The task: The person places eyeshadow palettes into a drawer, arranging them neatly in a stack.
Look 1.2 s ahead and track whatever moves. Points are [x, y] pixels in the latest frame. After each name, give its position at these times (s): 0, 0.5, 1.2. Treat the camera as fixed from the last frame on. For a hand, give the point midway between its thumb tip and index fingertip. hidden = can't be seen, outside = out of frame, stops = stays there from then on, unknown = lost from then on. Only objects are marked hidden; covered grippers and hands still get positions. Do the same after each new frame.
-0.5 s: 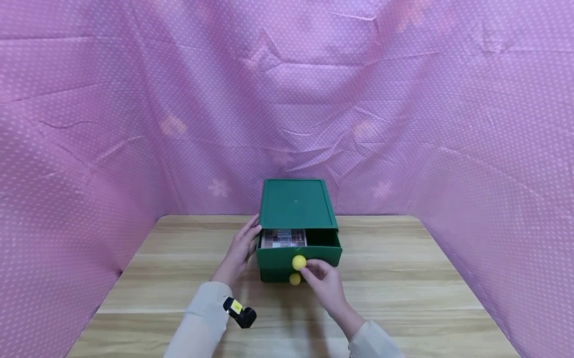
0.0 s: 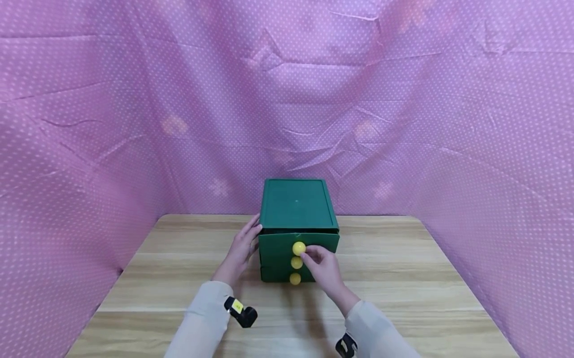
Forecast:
right hand: [297, 251] [297, 245] [309, 243]

